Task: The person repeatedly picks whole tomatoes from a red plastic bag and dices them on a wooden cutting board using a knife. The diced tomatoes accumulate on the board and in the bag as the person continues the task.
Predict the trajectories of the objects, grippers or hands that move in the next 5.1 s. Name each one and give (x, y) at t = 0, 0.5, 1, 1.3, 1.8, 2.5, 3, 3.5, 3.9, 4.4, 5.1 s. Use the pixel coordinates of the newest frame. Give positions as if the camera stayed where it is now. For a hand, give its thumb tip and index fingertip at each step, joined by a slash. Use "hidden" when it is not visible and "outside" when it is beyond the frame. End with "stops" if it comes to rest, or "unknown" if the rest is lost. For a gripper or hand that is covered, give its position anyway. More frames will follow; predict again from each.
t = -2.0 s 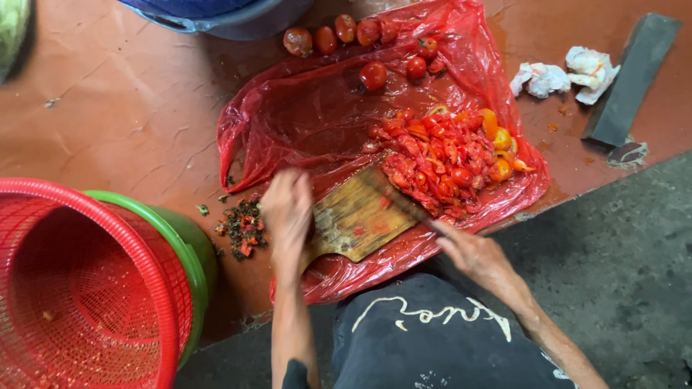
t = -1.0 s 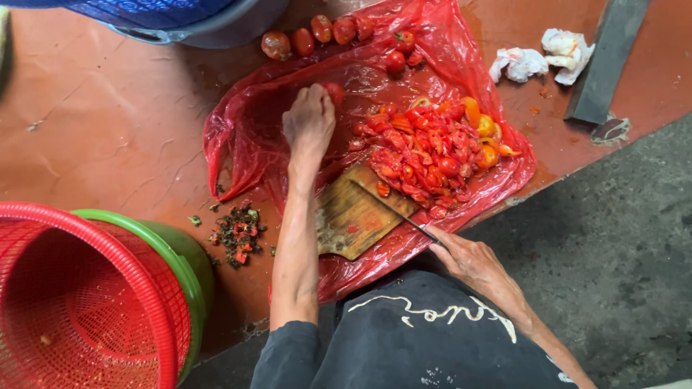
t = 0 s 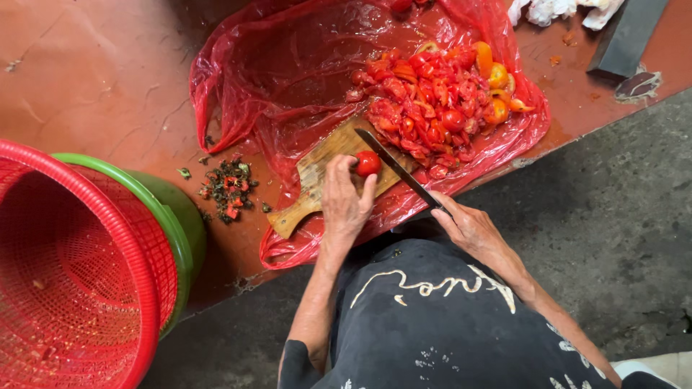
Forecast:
kitchen knife: (398, 170) (418, 179) (409, 175) (384, 151) (404, 143) (403, 150) (405, 175) (409, 178) (415, 186) (376, 155) (418, 184)
left hand: (371, 177)/(351, 158) (365, 163)/(359, 138) (370, 167)/(366, 146) (370, 176)/(372, 156) (367, 141)/(361, 139) (283, 181)/(281, 169) (374, 175)/(371, 156) (370, 173)/(369, 157) (371, 172)/(368, 158) (374, 176)/(371, 161) (369, 172)/(365, 152)
right hand: (435, 214)/(431, 190) (453, 225)/(449, 202) (442, 221)/(436, 192) (420, 198)/(417, 172) (441, 196)/(439, 168) (438, 192)/(437, 167) (445, 221)/(438, 193) (446, 217)/(442, 191) (457, 230)/(453, 202) (417, 193)/(412, 171) (457, 228)/(454, 201)

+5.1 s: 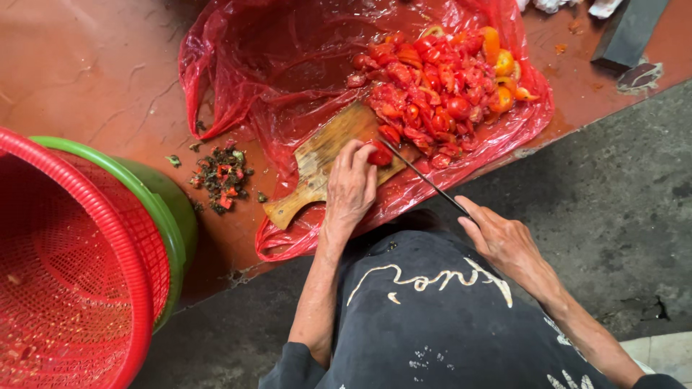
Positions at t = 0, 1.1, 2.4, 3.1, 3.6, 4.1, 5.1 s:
kitchen knife: (424, 178) (381, 147) (391, 166) (420, 108) (431, 156) (418, 147) (393, 143)
red tomato with green stem: hidden hidden hidden outside outside outside (356, 146)
left hand: (375, 166)/(372, 144) (377, 161)/(370, 146) (372, 163)/(365, 152) (350, 81)/(349, 74) outside outside (358, 158)/(349, 144)
right hand: (463, 224)/(461, 196) (418, 191)/(416, 166) (429, 209)/(423, 183) (455, 165)/(457, 134) (465, 214)/(467, 188) (451, 191)/(454, 166) (431, 191)/(427, 166)

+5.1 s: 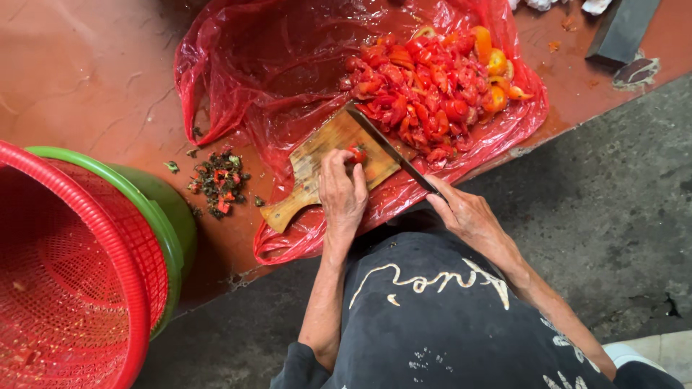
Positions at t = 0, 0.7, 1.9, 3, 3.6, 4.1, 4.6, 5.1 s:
kitchen knife: (391, 151) (370, 138) (405, 117) (347, 150) (400, 184) (381, 151) (401, 168) (390, 150)
red tomato with green stem: (355, 155) (363, 154) (369, 144) (352, 168) (358, 153) (365, 152) (358, 147) (362, 145)
left hand: (357, 166)/(347, 153) (367, 160)/(360, 146) (374, 145)/(371, 133) (354, 175)/(347, 162) (357, 168)/(353, 151) (370, 159)/(366, 144) (365, 155)/(354, 140) (365, 153)/(354, 140)
right hand: (431, 199)/(426, 173) (405, 182)/(404, 158) (445, 178)/(443, 150) (391, 191)/(385, 168) (440, 228)/(437, 202) (418, 196)/(415, 172) (444, 214)/(437, 184) (430, 194)/(425, 169)

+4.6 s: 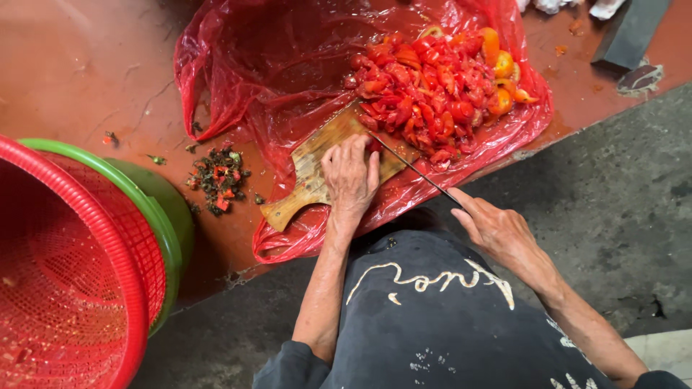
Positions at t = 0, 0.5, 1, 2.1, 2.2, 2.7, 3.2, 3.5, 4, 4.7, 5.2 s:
kitchen knife: (412, 168) (402, 148) (376, 132) (409, 172) (403, 165) (405, 171) (407, 144) (419, 154) (423, 157) (358, 139) (407, 182)
small round red tomato: outside outside outside outside outside outside outside outside (389, 33) (364, 160) (357, 155)
left hand: (375, 153)/(366, 138) (375, 151)/(366, 138) (376, 150)/(369, 137) (373, 159)/(367, 144) (374, 157)/(368, 144) (376, 158)/(365, 145) (372, 148)/(368, 140) (407, 16)/outside (394, 37)/(388, 16) (373, 164)/(364, 149) (361, 159)/(353, 150)
right hand: (455, 215)/(449, 185) (442, 195)/(438, 169) (416, 178)/(414, 155) (448, 220)/(445, 192) (439, 213)/(435, 185) (446, 218)/(440, 187) (444, 191)/(445, 164) (456, 211)/(455, 186) (457, 199)/(455, 175) (399, 184)/(395, 159) (447, 225)/(444, 198)

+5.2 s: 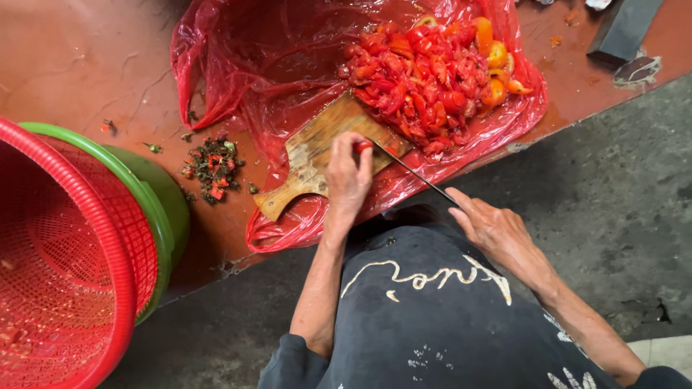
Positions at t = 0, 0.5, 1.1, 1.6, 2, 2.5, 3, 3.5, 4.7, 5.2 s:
kitchen knife: (412, 171) (413, 159) (365, 119) (400, 153) (384, 125) (382, 136) (419, 143) (414, 164) (377, 138) (396, 159)
small round red tomato: (362, 146) (379, 144) (376, 140) (373, 132) (374, 135) (372, 137) hidden hidden hidden hidden
small red tomato chunk: outside outside outside outside outside outside outside outside (353, 129) (363, 145)
left hand: (366, 148)/(359, 138) (377, 155)/(368, 136) (377, 148)/(368, 130) (379, 147)/(374, 134) (376, 149)/(369, 135) (368, 145)/(364, 133) (367, 129)/(365, 120) outside (352, 139)/(346, 130) (351, 141)/(348, 136)
right hand: (451, 214)/(448, 187) (454, 210)/(452, 179) (404, 162)/(403, 137) (439, 198)/(434, 168) (423, 173)/(419, 147) (427, 183)/(423, 158) (471, 199)/(468, 171) (443, 203)/(444, 178) (417, 187)/(413, 161) (439, 201)/(433, 174)

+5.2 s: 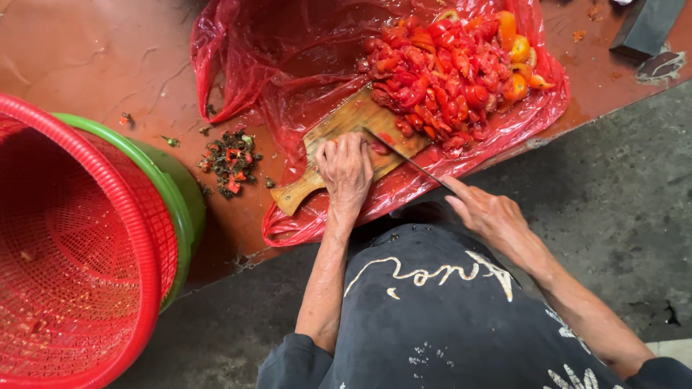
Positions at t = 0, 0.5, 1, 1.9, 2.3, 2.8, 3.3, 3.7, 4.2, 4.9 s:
kitchen knife: (409, 160) (392, 169) (393, 169) (415, 136) (411, 139) (408, 142) (412, 135) (439, 172) (421, 157) (431, 157)
small oval red tomato: outside outside outside outside outside (350, 107) (393, 145) (396, 142) (382, 147) (383, 144)
left hand: (364, 142)/(361, 138) (232, 186)/(216, 172) (327, 32)/(324, 18) outside outside (364, 105)/(359, 93) (407, 149)/(404, 131) (406, 148)/(406, 135) (397, 149)/(394, 135) (396, 147)/(388, 124)
right hand: (451, 203)/(446, 176) (439, 208)/(430, 180) (441, 207)/(436, 181) (453, 175)/(448, 155) (443, 183)/(444, 160) (442, 185)/(441, 165) (442, 187)/(444, 163) (467, 219)/(470, 195) (456, 207)/(452, 179) (466, 205)/(464, 176)

